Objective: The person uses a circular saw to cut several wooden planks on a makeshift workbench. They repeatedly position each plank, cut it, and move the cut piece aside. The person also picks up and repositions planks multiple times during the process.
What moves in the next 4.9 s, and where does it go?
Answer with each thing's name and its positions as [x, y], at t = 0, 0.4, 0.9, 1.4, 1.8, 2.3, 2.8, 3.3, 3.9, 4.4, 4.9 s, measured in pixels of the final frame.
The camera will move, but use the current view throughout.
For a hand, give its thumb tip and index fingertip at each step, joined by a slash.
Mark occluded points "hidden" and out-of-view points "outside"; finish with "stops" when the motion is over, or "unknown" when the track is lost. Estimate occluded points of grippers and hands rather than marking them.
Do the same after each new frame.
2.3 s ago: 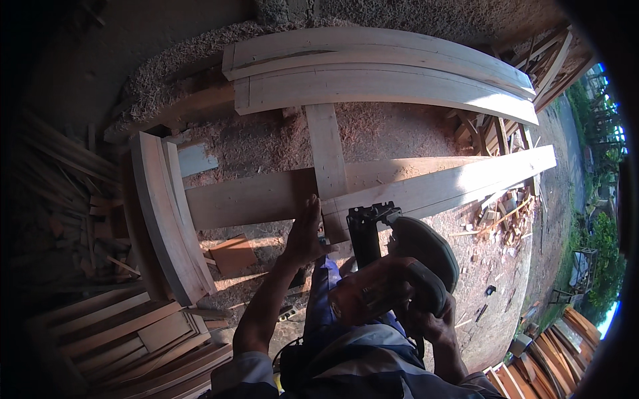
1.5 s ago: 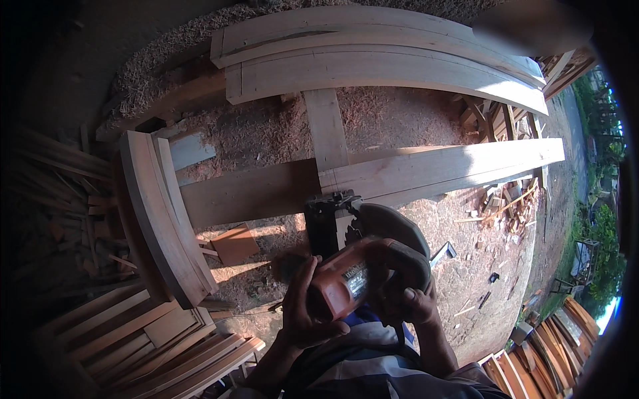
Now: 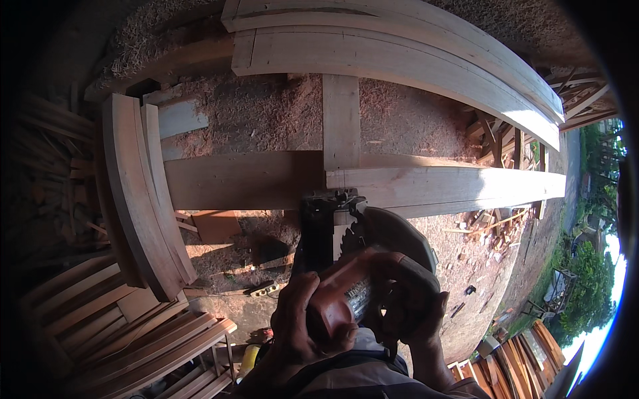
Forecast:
red and grey circular saw: [367, 277] [368, 273] [368, 271] [368, 270] [368, 268] [370, 264] [370, 259] [370, 252] [370, 243] [371, 237] [370, 229]
left hand: [352, 327]/[310, 276] [357, 332]/[309, 277] [357, 329]/[308, 278] [356, 329]/[307, 277] [355, 328]/[308, 278] [358, 326]/[308, 274] [359, 322]/[309, 267] [362, 318]/[309, 257] [365, 310]/[309, 248] [367, 304]/[309, 239] [369, 298]/[308, 230]
right hand: [455, 291]/[387, 273] [451, 296]/[388, 284] [452, 299]/[387, 290] [452, 298]/[392, 284] [454, 296]/[388, 286] [456, 293]/[390, 284] [459, 289]/[391, 275] [461, 282]/[391, 271] [471, 271]/[397, 256] [467, 268]/[394, 260] [469, 260]/[395, 252]

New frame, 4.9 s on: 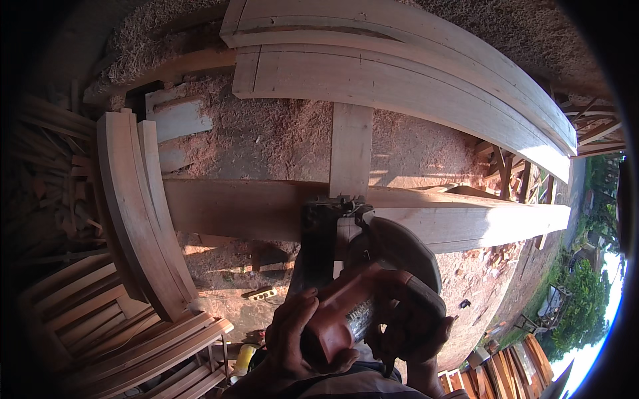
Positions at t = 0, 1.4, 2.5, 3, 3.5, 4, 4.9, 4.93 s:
red and grey circular saw: [369, 287] [373, 268] [376, 251] [377, 243] [379, 236] [379, 228] stops
left hand: [360, 356]/[309, 297] [362, 343]/[306, 276] [368, 331]/[306, 255] [371, 323]/[305, 246] [372, 320]/[308, 238] [374, 312]/[308, 227] [368, 306]/[307, 224] [368, 306]/[306, 224]
right hand: [459, 320]/[391, 298] [467, 303]/[397, 287] [477, 287]/[396, 266] [479, 283]/[397, 271] [482, 275]/[400, 261] [482, 269]/[407, 249] [480, 259]/[403, 242] [480, 260]/[403, 242]

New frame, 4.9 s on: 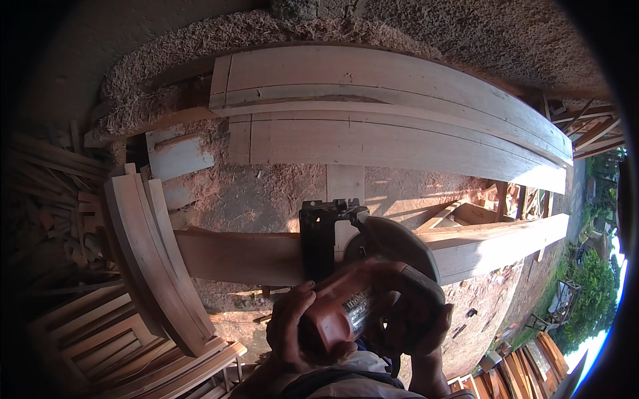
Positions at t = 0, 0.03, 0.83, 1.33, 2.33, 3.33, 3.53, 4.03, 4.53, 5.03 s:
red and grey circular saw: [369, 283] [370, 283] [371, 277] [371, 276] [371, 284] [368, 289] [370, 294] [368, 291] [370, 296] [368, 289]
left hand: [358, 349]/[307, 292] [358, 349]/[307, 292] [360, 338]/[307, 285] [356, 335]/[306, 283] [352, 320]/[306, 273] [348, 292]/[307, 256] stops
right hand: [458, 303]/[394, 285] [458, 303]/[393, 285] [456, 296]/[388, 277] [456, 295]/[387, 271] [441, 282]/[401, 255] [442, 262]/[396, 243] [448, 268]/[394, 246] [449, 262]/[395, 249] [448, 271]/[396, 253] [440, 259]/[394, 244]

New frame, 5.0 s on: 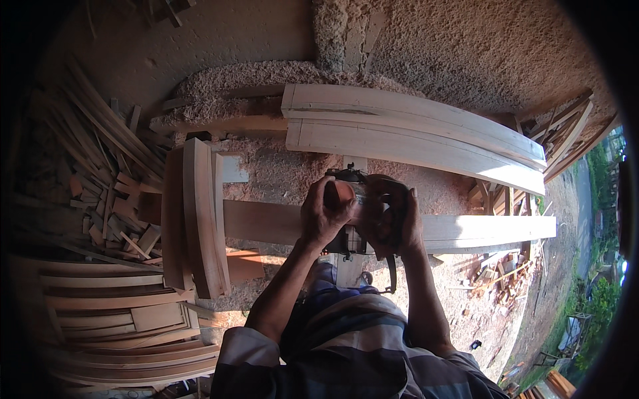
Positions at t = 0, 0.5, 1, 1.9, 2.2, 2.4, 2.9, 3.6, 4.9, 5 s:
red and grey circular saw: [367, 209] [369, 209] [369, 209] [443, 243] [476, 296] [485, 319] [490, 342] [494, 347] [489, 361] [489, 361]
long curved wooden plank with pencil lines: [451, 230] [451, 230] [451, 230] [451, 230] [451, 230] [451, 230] [492, 227] [514, 234] [553, 167] [564, 187]
left hand: [354, 202]/[331, 177] [355, 202]/[332, 176] [356, 203]/[334, 177] [424, 258]/[415, 212] [426, 266]/[422, 258] [432, 255]/[430, 259] [468, 221]/[463, 225] [482, 237]/[473, 227] [586, 192]/[572, 151] [588, 217]/[577, 183]
right hand: [413, 189]/[383, 185] [413, 190]/[383, 185] [408, 195]/[385, 193] [458, 271]/[452, 263] [482, 309]/[477, 312] [485, 324]/[484, 320] [494, 340]/[492, 338] [500, 343]/[493, 342] [495, 358]/[493, 355] [495, 359]/[493, 356]

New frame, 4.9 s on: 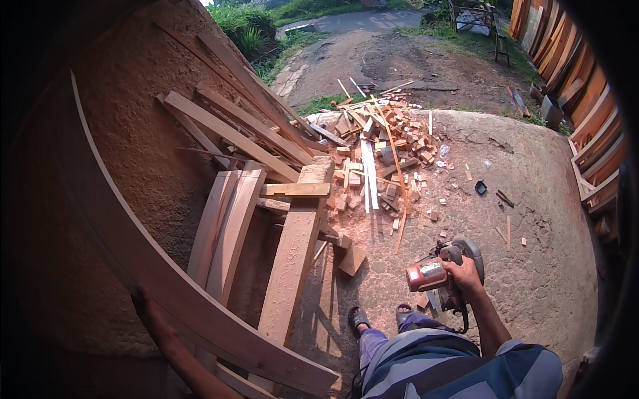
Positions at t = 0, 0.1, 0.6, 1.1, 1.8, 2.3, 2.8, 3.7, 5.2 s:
red and grey circular saw: [447, 273] [448, 273] [450, 279] [426, 279] [368, 288] [354, 300] [327, 342] outside outside
long curved wooden plank with pencil lines: [165, 277] [175, 260] [282, 260] [299, 273] [292, 323] [303, 304] [298, 305] [282, 341] [282, 341]
left hand: [141, 287]/[137, 283] [158, 268]/[156, 260] [270, 277]/[268, 275] [284, 284]/[290, 286] outside outside [258, 398]/[265, 398] outside outside
right hand: [445, 264]/[443, 262] [447, 263]/[445, 261] [451, 266]/[452, 268] [433, 262]/[434, 270] [367, 269]/[377, 268] [353, 287]/[358, 283] [331, 345]/[334, 333] outside outside

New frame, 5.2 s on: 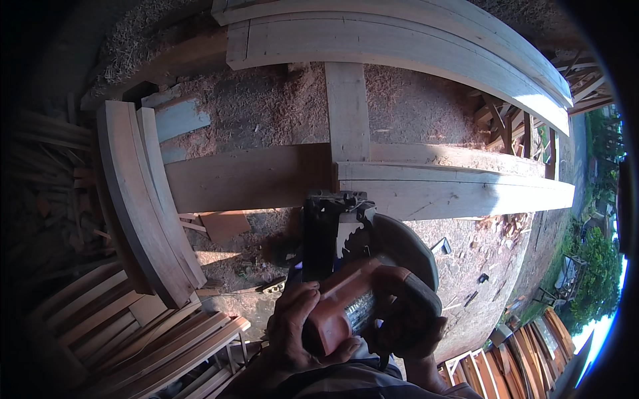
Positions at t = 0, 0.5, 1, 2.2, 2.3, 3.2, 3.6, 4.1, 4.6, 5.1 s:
red and grey circular saw: [369, 281] [369, 280] [367, 275] [368, 271] [369, 270] [370, 258] [372, 253] [373, 247] [373, 240] [375, 234]
left hand: [357, 343]/[314, 291] [358, 344]/[314, 290] [357, 341]/[310, 285] [358, 338]/[311, 280] [359, 338]/[312, 280] [362, 332]/[310, 268] [364, 327]/[311, 261] [364, 324]/[310, 257] [367, 320]/[311, 250] [368, 314]/[311, 242]
right hand: [452, 320]/[394, 290] [452, 322]/[393, 294] [448, 322]/[397, 293] [445, 316]/[400, 294] [447, 316]/[400, 293] [461, 307]/[398, 284] [460, 298]/[394, 272] [458, 289]/[394, 263] [462, 282]/[394, 258] [466, 279]/[395, 257]

